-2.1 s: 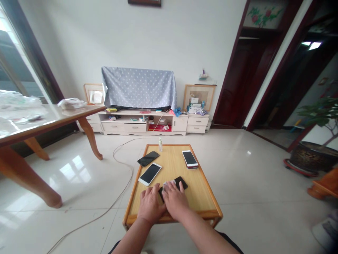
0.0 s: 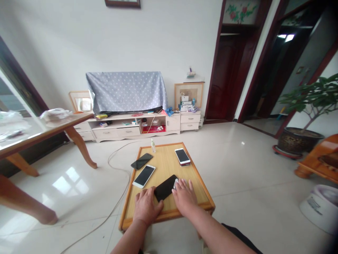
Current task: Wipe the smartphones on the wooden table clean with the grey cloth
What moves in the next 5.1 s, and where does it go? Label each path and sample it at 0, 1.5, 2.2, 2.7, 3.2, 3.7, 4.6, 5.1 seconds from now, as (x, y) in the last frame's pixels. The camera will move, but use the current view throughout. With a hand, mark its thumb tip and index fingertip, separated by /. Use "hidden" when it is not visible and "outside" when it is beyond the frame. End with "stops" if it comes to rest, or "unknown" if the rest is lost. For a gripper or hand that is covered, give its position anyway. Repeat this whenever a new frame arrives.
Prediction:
blue-purple smartphone with black screen: (166, 188) (166, 186) (165, 188) (165, 187) (164, 189) (160, 192) (162, 191) (164, 188)
small grey cloth: (176, 183) (161, 188) (162, 183) (156, 187) (161, 187) (170, 186) (173, 185) (166, 189)
left hand: (160, 202)/(157, 189) (156, 201)/(154, 188) (158, 201)/(154, 187) (157, 202)/(154, 190) (157, 204)/(153, 194) (156, 208)/(152, 195) (157, 206)/(153, 193) (158, 203)/(154, 191)
right hand: (172, 191)/(173, 184) (159, 195)/(157, 190) (159, 188)/(157, 183) (157, 193)/(154, 186) (156, 197)/(157, 189) (164, 197)/(165, 188) (166, 195)/(168, 188) (168, 190)/(165, 190)

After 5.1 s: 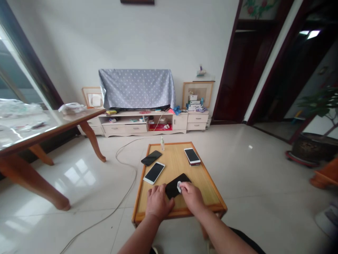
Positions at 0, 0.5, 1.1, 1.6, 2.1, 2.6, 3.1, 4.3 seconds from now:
small grey cloth: (180, 186) (183, 182) (174, 185) (169, 185) (169, 180) (175, 182) (183, 184) (171, 185)
right hand: (182, 188)/(178, 187) (188, 181)/(185, 175) (173, 189)/(172, 183) (169, 188)/(166, 182) (170, 184)/(166, 179) (175, 189)/(172, 182) (181, 191)/(179, 183) (172, 188)/(169, 182)

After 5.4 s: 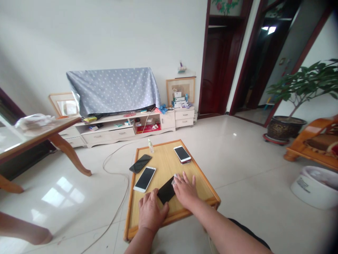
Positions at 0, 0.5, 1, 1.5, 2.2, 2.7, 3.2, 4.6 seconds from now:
small grey cloth: (175, 179) (180, 180) (178, 181) (180, 180) (164, 191) (168, 180) (178, 182) (172, 178)
right hand: (174, 186)/(172, 179) (179, 186)/(177, 179) (175, 190)/(174, 183) (178, 186)/(176, 180) (166, 195)/(161, 189) (166, 185)/(163, 181) (175, 190)/(173, 183) (169, 184)/(166, 180)

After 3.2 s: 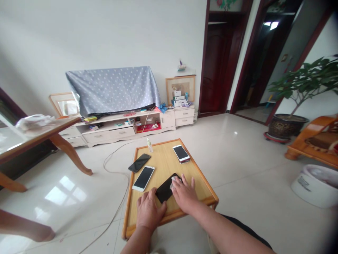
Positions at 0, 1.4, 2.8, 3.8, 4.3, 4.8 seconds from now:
small grey cloth: (175, 181) (169, 178) (175, 183) (166, 189) (173, 180) (178, 175)
right hand: (172, 190)/(170, 182) (166, 183)/(164, 179) (171, 190)/(171, 185) (165, 192)/(164, 188) (175, 183)/(172, 176) (180, 175)/(177, 176)

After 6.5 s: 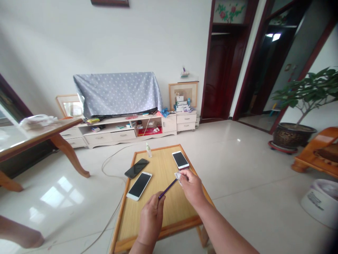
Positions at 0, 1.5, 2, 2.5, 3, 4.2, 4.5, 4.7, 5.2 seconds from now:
blue-purple smartphone with black screen: (168, 188) (168, 191) (168, 191) (168, 186) (165, 184) (171, 196) (169, 196) (168, 195) hidden
small grey cloth: (178, 176) (178, 176) (176, 178) (184, 175) (180, 177) (172, 185) (175, 184) (175, 186) (176, 189)
left hand: (164, 199)/(166, 195) (162, 204)/(163, 199) (163, 202)/(164, 199) (162, 199)/(162, 206) (158, 196)/(160, 198) (167, 201)/(168, 208) (164, 200)/(164, 208) (162, 199)/(160, 209) unknown
right hand: (178, 177)/(176, 178) (179, 177)/(177, 179) (178, 178)/(176, 180) (185, 172)/(183, 172) (183, 176)/(182, 175) (173, 184)/(176, 167) (177, 182)/(178, 168) (181, 179)/(181, 171) (179, 183)/(179, 179)

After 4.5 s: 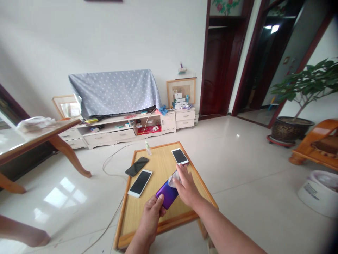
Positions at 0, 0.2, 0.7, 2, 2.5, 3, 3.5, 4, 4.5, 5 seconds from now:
blue-purple smartphone with black screen: (168, 191) (168, 191) hidden (172, 195) (173, 194) (171, 194) (168, 196) (168, 198) (165, 202) (162, 203)
small grey cloth: (174, 179) (174, 182) (176, 184) (180, 182) (183, 182) (177, 184) (175, 185) (174, 187) (174, 189) (169, 190)
right hand: (176, 178)/(176, 164) (180, 174)/(180, 167) (179, 178)/(178, 175) (184, 176)/(184, 178) (184, 177)/(184, 176) (181, 183)/(178, 180) (170, 199)/(172, 187) (168, 201)/(171, 187) (166, 203)/(168, 190) (164, 198)/(165, 191)

